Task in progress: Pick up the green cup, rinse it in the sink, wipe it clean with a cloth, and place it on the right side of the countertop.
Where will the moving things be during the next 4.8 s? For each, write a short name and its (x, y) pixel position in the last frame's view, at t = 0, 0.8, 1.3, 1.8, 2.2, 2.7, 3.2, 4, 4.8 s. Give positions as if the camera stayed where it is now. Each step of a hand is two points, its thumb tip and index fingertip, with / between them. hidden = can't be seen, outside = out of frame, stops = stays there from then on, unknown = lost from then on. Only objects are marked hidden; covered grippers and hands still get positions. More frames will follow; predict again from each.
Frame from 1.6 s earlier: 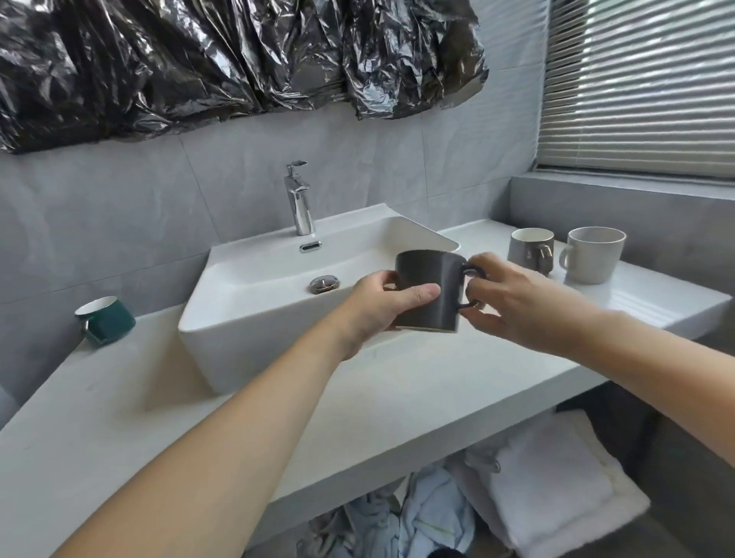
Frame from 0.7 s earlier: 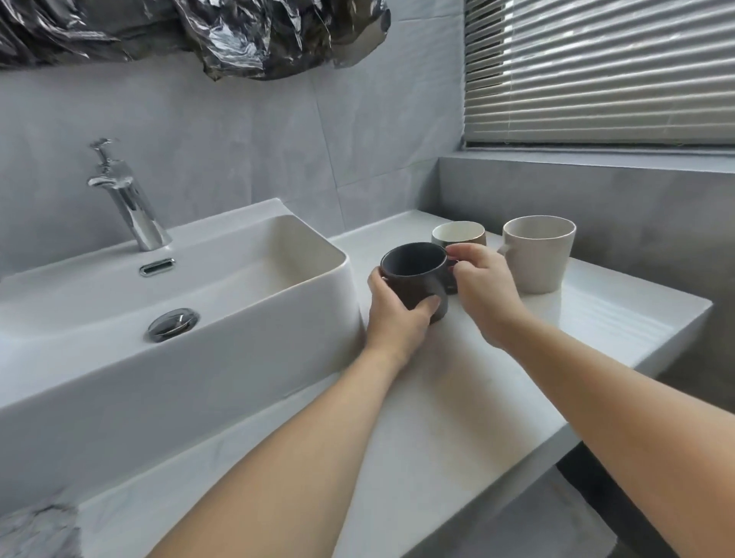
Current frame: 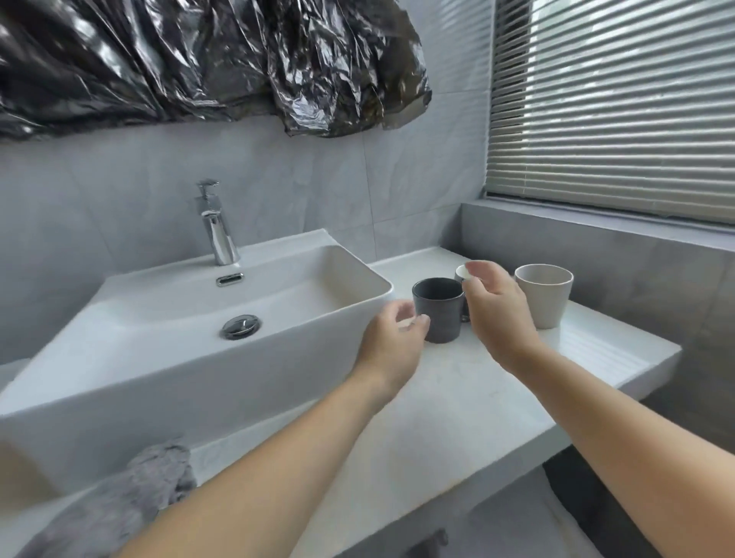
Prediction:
green cup: outside outside outside outside outside (192, 270) (242, 266) (241, 262) (233, 259)
left hand: (424, 313)/(414, 300) (64, 273)/(69, 264) outside outside outside (140, 227)/(134, 235) (201, 177)/(219, 182) (211, 247)/(216, 262) (235, 247)/(226, 244)
right hand: (472, 281)/(462, 262) (127, 279)/(121, 271) outside outside outside (199, 247)/(185, 264) (249, 240)/(243, 257) (238, 230)/(255, 251) (232, 233)/(222, 261)

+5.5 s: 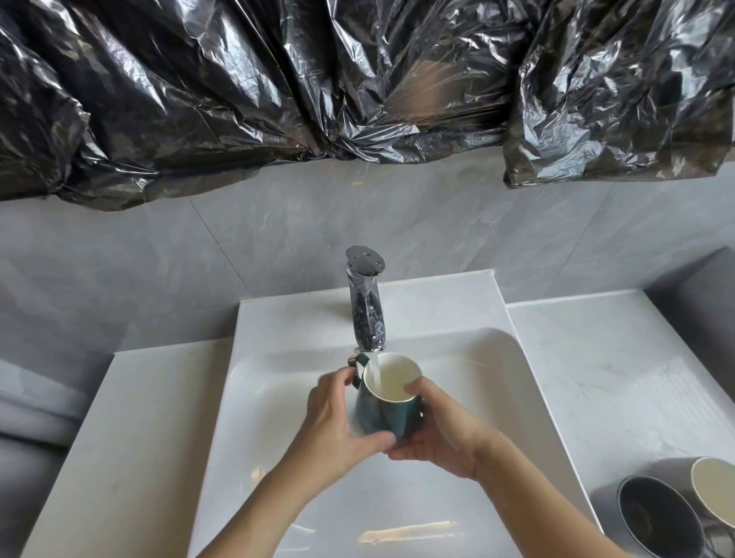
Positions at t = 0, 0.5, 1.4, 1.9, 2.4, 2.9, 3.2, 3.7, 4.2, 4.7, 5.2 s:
green cup: (389, 396) (368, 420) (372, 422) (386, 420) (395, 418) (388, 409) (380, 407) (371, 408) (379, 398) (378, 398) (365, 400)
left hand: (393, 438)/(360, 366) (377, 461)/(365, 389) (377, 454)/(371, 388) (384, 454)/(385, 383) (392, 449)/(397, 387) (394, 428)/(387, 380) (389, 412)/(377, 384) (364, 382)/(362, 393) (357, 378)/(365, 406) (375, 389)/(359, 370) (357, 374)/(362, 375)
right hand: (400, 389)/(378, 402) (387, 388)/(374, 416) (384, 387)/(373, 423) (394, 383)/(388, 419) (404, 392)/(395, 417) (404, 376)/(375, 408) (410, 369)/(380, 390) (389, 377)/(370, 393) (385, 367)/(384, 383) (385, 363)/(368, 384) (388, 363)/(382, 410)

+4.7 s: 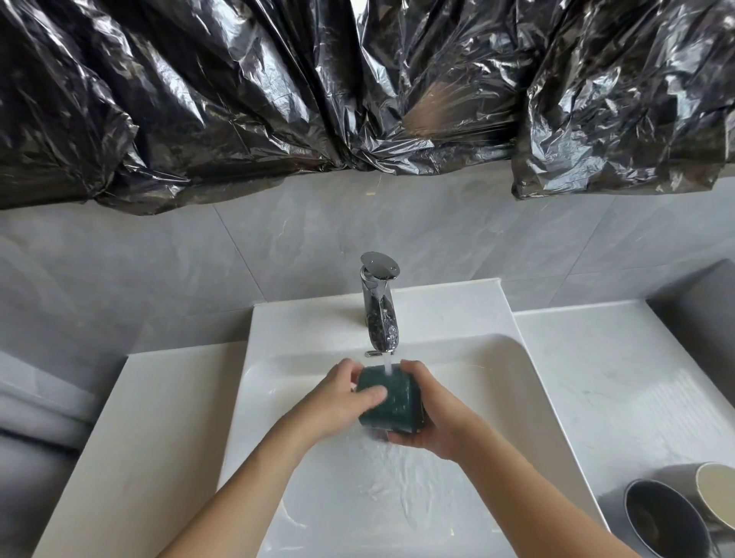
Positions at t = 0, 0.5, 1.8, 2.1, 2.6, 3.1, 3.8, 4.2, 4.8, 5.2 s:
green cup: (389, 399) (377, 401) (393, 391) (392, 400) (403, 394) (406, 441) (396, 457) (385, 486) (430, 517) (448, 501)
gray cloth: hidden hidden hidden hidden hidden hidden outside outside (343, 544) (382, 436)
left hand: (387, 389)/(371, 372) (371, 374)/(374, 377) (383, 374)/(387, 371) (375, 363)/(372, 350) (393, 339)/(411, 295) (384, 481)/(408, 375) (371, 450)/(395, 425) outside outside (386, 510)/(376, 511)
right hand: (397, 365)/(379, 386) (399, 365)/(393, 411) (417, 392)/(428, 397) (421, 384)/(429, 398) (437, 378)/(439, 398) (439, 399)/(470, 437) (397, 460)/(391, 434) (376, 493)/(390, 464) (420, 526)/(441, 489) (442, 498)/(451, 480)

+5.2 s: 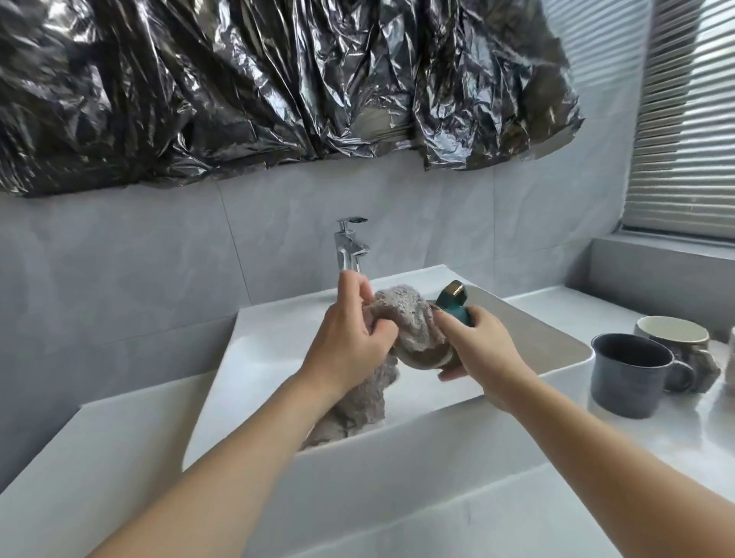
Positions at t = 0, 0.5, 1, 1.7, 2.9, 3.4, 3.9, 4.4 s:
green cup: (436, 331) (439, 333) (425, 341) (423, 343) (436, 332) (433, 335) (424, 334) (409, 327)
gray cloth: (373, 362) (422, 338) (425, 340) (412, 344) (402, 319) (431, 325) (416, 329) (402, 315)
left hand: (381, 321)/(371, 301) (401, 364)/(428, 329) (379, 339)/(389, 350) (385, 350)/(416, 337) (399, 308)/(391, 290) (390, 352)/(427, 333) (401, 362)/(428, 351) (350, 336)/(383, 342)
right hand: (428, 313)/(435, 321) (428, 310)/(435, 320) (422, 326)/(422, 329) (423, 342)/(419, 331) (435, 304)/(429, 314) (431, 309)/(426, 323) (429, 316)/(433, 317) (425, 319)/(421, 314)

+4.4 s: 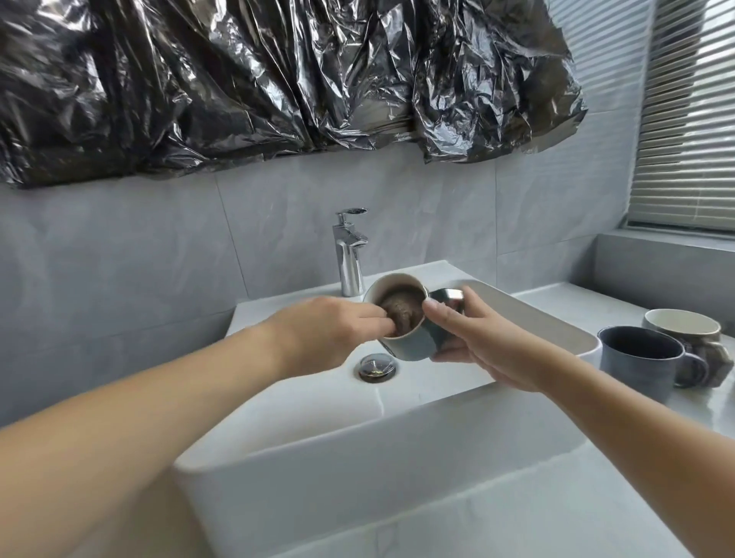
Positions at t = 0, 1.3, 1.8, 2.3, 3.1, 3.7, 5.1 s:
green cup: (407, 316) (390, 325) (388, 330) (401, 306) (405, 299) (389, 373) (394, 323)
gray cloth: (401, 309) (387, 320) (387, 324) (362, 269) outside outside outside
left hand: (346, 326)/(380, 333) (366, 357)/(393, 344) (396, 333)/(400, 327) (326, 253)/(329, 250) (261, 281)/(259, 339) (348, 446)/(337, 331) (346, 408)/(351, 387)
right hand: (423, 307)/(419, 304) (415, 318)/(420, 355) (411, 323)/(424, 359) (423, 293)/(424, 318) (443, 259)/(465, 308) (417, 317)/(444, 365) (392, 372)/(403, 289)

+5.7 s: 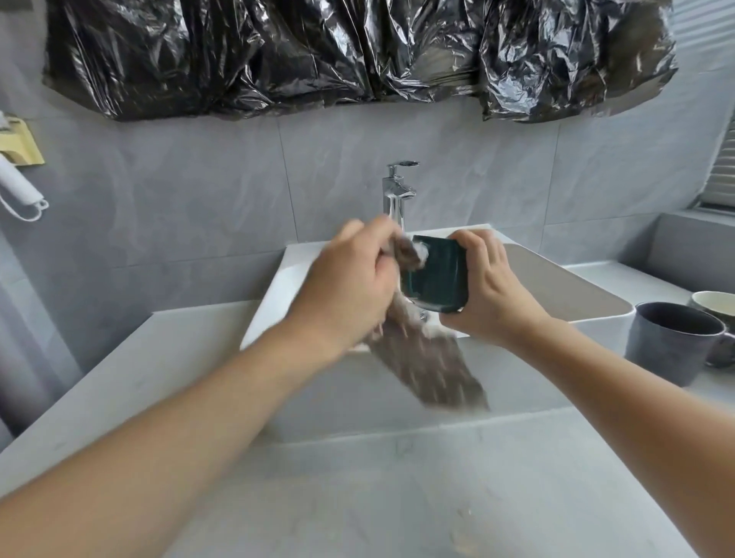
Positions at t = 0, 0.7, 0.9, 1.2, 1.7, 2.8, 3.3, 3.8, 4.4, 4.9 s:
gray cloth: (417, 345) (410, 319) (421, 319) (451, 319) (409, 301) (376, 305) (382, 304) (376, 301) (379, 302) (376, 307)
left hand: (384, 254)/(406, 250) (406, 247)/(402, 240) (412, 247)/(406, 242) (419, 265)/(407, 264) (396, 259)/(398, 248) (383, 278)/(419, 279) (394, 290)/(422, 279) (386, 265)/(410, 247) (398, 279)/(422, 238) (406, 297)/(440, 244)
right hand: (444, 304)/(446, 239) (444, 312)/(447, 241) (445, 308)/(454, 239) (445, 301)/(468, 234) (438, 308)/(457, 240) (423, 318)/(451, 250) (423, 321)/(451, 253) (430, 309)/(457, 248) (447, 300)/(463, 244) (446, 294)/(458, 240)

